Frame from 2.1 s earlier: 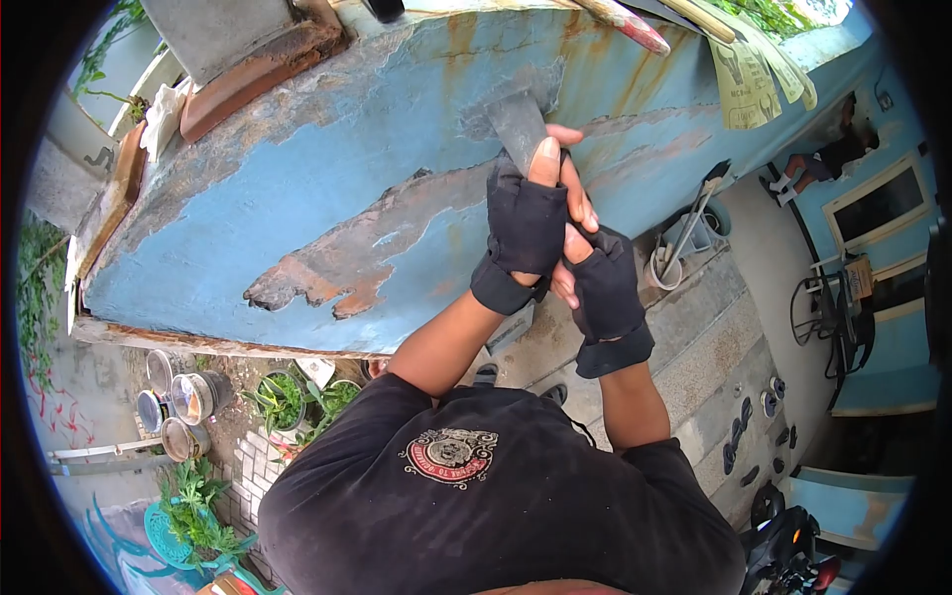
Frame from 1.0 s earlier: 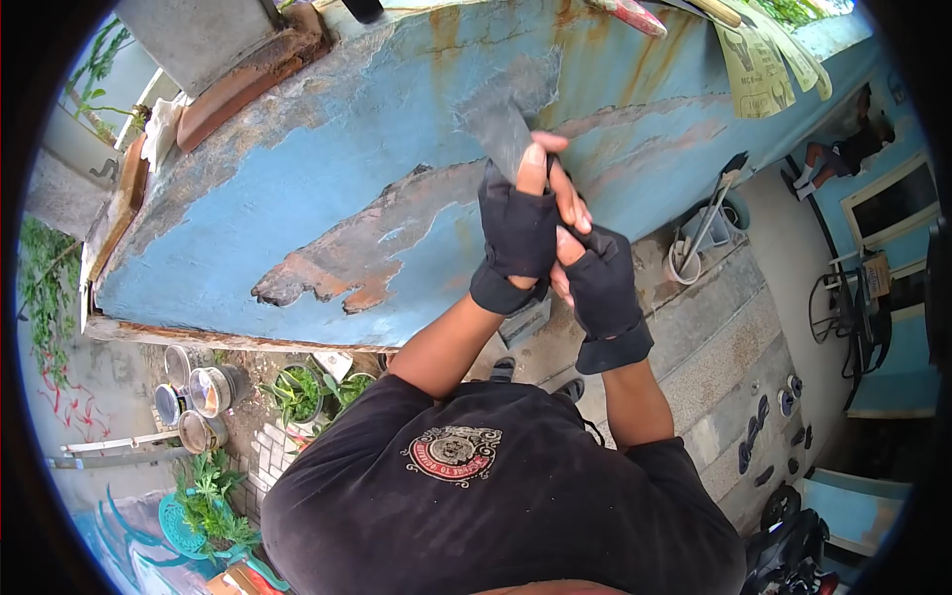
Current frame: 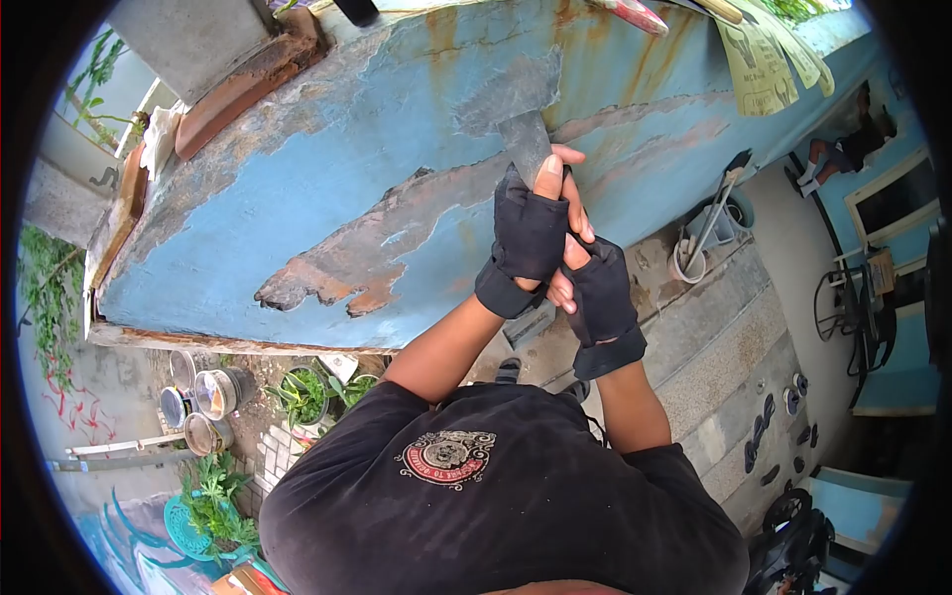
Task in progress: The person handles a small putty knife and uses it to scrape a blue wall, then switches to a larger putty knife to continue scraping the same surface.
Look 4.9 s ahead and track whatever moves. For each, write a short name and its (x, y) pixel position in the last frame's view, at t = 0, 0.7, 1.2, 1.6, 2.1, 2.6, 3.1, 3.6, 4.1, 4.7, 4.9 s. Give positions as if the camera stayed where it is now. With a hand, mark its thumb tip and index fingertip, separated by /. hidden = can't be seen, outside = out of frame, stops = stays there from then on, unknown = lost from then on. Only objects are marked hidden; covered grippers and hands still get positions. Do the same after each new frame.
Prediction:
small putty knife with black handle: (546, 183) (565, 170) (640, 218) (677, 281) (674, 325) (719, 319) (688, 296) (641, 329) (569, 346) (621, 192) (607, 157)
left hand: (554, 159)/(578, 162) (589, 153)/(598, 155) (636, 227)/(636, 208) (630, 301)/(634, 280) (643, 295)/(652, 246) (641, 273)/(675, 297) (678, 351)/(683, 337) (622, 350)/(610, 315) (569, 338)/(588, 312) (600, 155)/(624, 149) (573, 110)/(594, 107)
right hand: (569, 239)/(562, 259) (582, 223)/(581, 250) (646, 266)/(631, 265) (678, 316)/(684, 301) (676, 348)/(670, 354) (722, 347)/(709, 330) (681, 313)/(676, 305) (649, 358)/(634, 332) (594, 382)/(566, 353) (656, 232)/(658, 224) (648, 192)/(637, 184)

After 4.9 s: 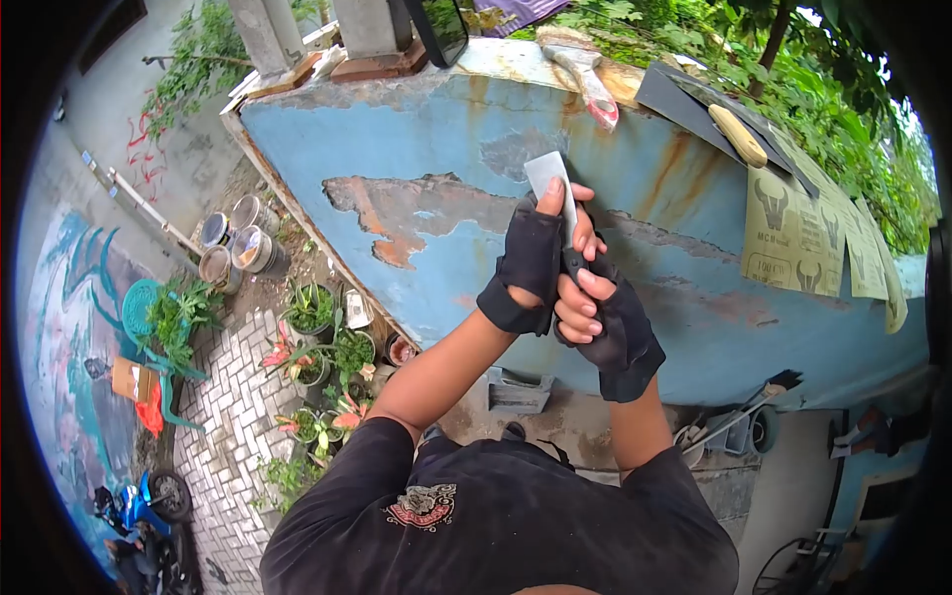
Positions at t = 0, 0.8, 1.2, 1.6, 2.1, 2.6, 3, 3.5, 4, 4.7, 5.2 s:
small putty knife with black handle: (565, 228) (567, 209) (565, 207) (570, 211) (577, 214) (570, 211) (568, 206) (567, 207) (565, 209) (564, 210) (569, 219)
left hand: (550, 178)/(584, 192) (545, 158)/(581, 182) (547, 158)/(576, 184) (554, 164)/(583, 190) (558, 163)/(585, 188) (552, 158)/(580, 184) (551, 157)/(577, 183) (548, 154)/(575, 179) (549, 156)/(576, 180) (545, 150)/(573, 172) (550, 162)/(579, 184)
right hand: (586, 273)/(581, 263) (584, 270)/(584, 233) (580, 274)/(578, 234) (588, 278)/(580, 245) (591, 280)/(580, 263) (583, 276)/(574, 249) (578, 275)/(573, 237) (579, 272)/(569, 239) (579, 271)/(572, 244) (578, 265)/(566, 234) (581, 278)/(572, 245)

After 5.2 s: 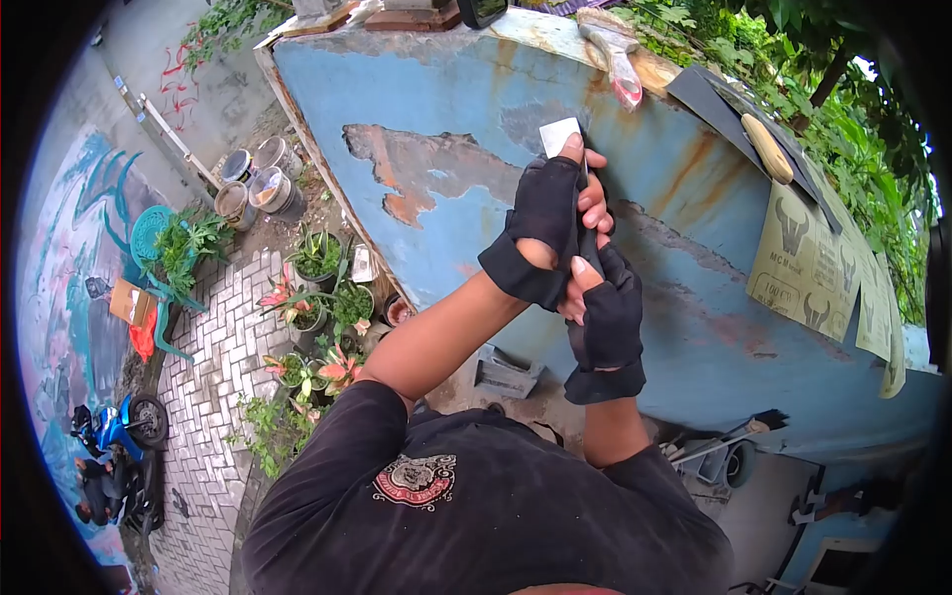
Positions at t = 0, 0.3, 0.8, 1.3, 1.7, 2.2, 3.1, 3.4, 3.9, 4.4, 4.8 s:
small putty knife with black handle: (579, 198) (587, 198) (589, 190) (589, 191) (588, 191) (590, 190) (596, 190) (591, 182) (597, 190) (583, 186) (594, 189)
left hand: (569, 137)/(595, 165) (581, 139)/(602, 166) (586, 132)/(606, 163) (585, 130)/(605, 162) (573, 130)/(601, 159) (575, 131)/(600, 159) (579, 121)/(608, 155) (577, 125)/(605, 158) (584, 125)/(607, 158) (577, 123)/(600, 156) (588, 128)/(611, 163)
right hand: (580, 260)/(578, 225) (593, 259)/(589, 231) (595, 257)/(590, 230) (593, 256)/(587, 229) (590, 259)/(587, 232) (597, 261)/(589, 241) (603, 249)/(595, 236) (600, 253)/(591, 235) (606, 257)/(598, 232) (594, 252)/(588, 236) (599, 257)/(598, 221)

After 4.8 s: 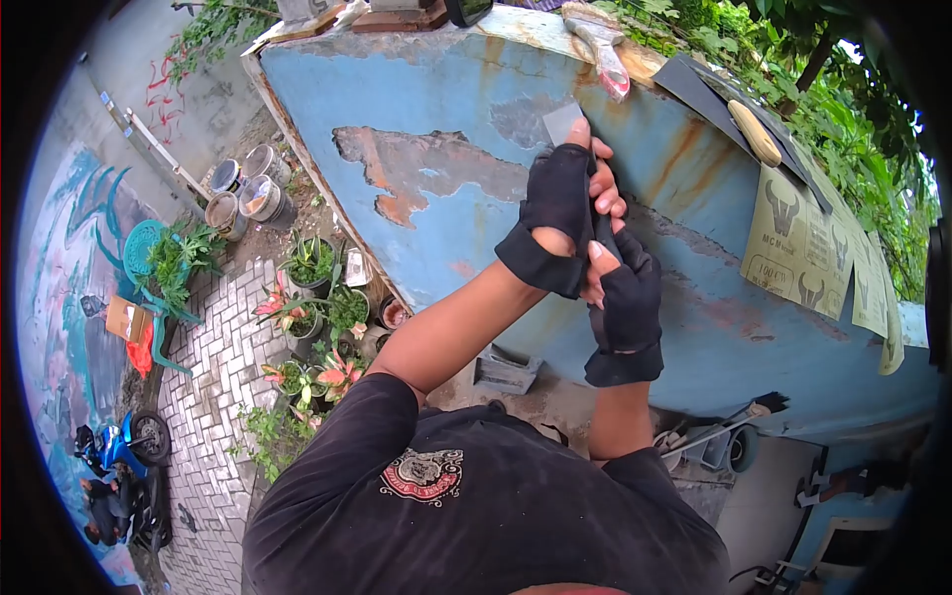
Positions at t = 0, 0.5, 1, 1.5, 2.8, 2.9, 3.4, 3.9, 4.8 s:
small putty knife with black handle: (586, 180) (598, 192) (603, 193) (597, 186) (599, 182) (599, 185) (582, 223) (584, 197) (433, 343)
left hand: (577, 120)/(601, 153) (585, 126)/(606, 161) (587, 131)/(612, 165) (586, 126)/(610, 162) (584, 124)/(611, 160) (586, 134)/(612, 170) (539, 207)/(556, 217) (471, 264)/(485, 271) (391, 333)/(430, 366)
right hand: (594, 246)/(591, 212) (606, 249)/(601, 228) (611, 253)/(608, 222) (609, 255)/(601, 229) (607, 245)/(600, 221) (611, 252)/(603, 225) (605, 289)/(599, 246) (594, 278)/(601, 224) (414, 379)/(418, 367)

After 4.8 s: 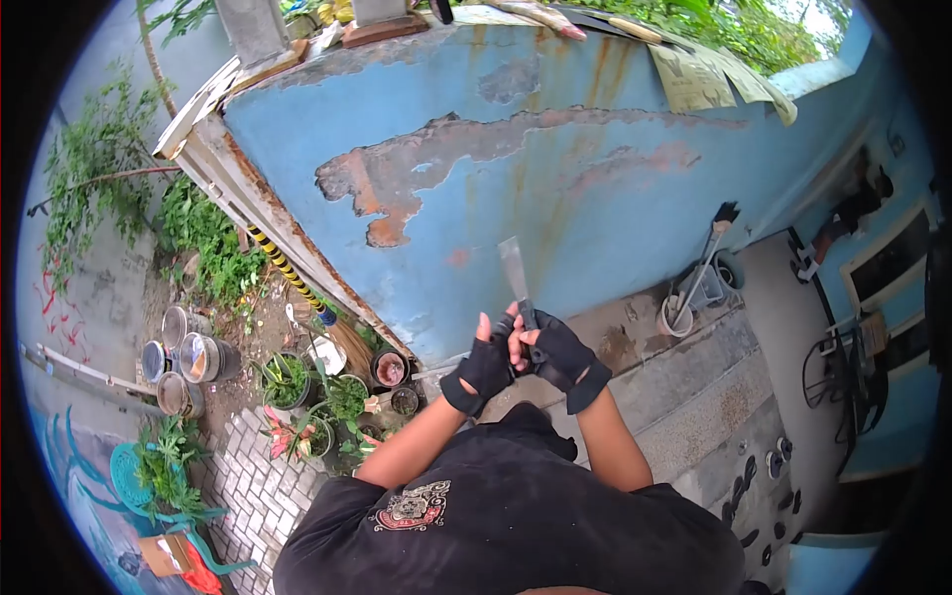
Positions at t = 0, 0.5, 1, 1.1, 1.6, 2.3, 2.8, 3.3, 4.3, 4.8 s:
small putty knife with black handle: (521, 289) (601, 293) (633, 283) (637, 276) (551, 268) (563, 180) (554, 101) (553, 91) (546, 101) (544, 97)
left hand: (473, 316)/(523, 315) (576, 339)/(599, 331) (573, 337)/(588, 319) (559, 334)/(568, 311) (499, 324)/(510, 296) (552, 158)/(568, 161) (527, 76)/(553, 88) (526, 65)/(550, 81) (524, 76)/(547, 92) (526, 71)/(547, 90)
right hand: (527, 327)/(521, 318) (596, 329)/(589, 325) (620, 317)/(615, 303) (621, 313)/(618, 302) (548, 302)/(534, 291) (588, 210)/(565, 204) (593, 140)/(572, 120) (593, 131)/(570, 113) (584, 143)/(566, 130) (580, 139)/(563, 126)

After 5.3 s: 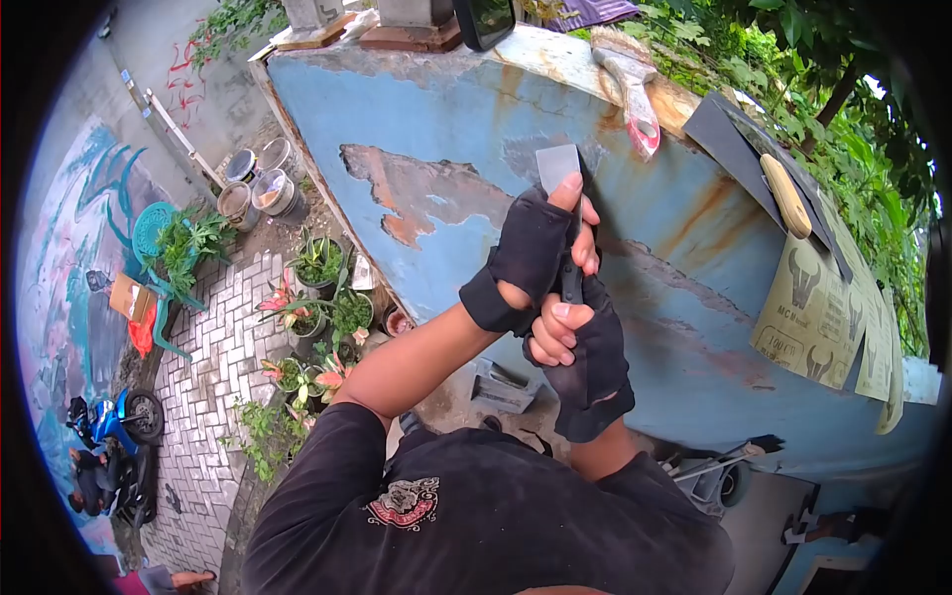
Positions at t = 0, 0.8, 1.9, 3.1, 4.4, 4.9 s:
small putty knife with black handle: (568, 223) (584, 246) (590, 271) (456, 368) (589, 436) (588, 375)
left hand: (571, 179)/(588, 222) (583, 190)/(600, 229) (513, 326)/(537, 318) (417, 379)/(463, 405) (516, 281)/(538, 201) (492, 289)/(525, 262)
right hand: (567, 311)/(569, 268) (584, 326)/(585, 281) (580, 357)/(599, 303) (434, 405)/(452, 375) (547, 463)/(593, 440) (546, 408)/(590, 381)

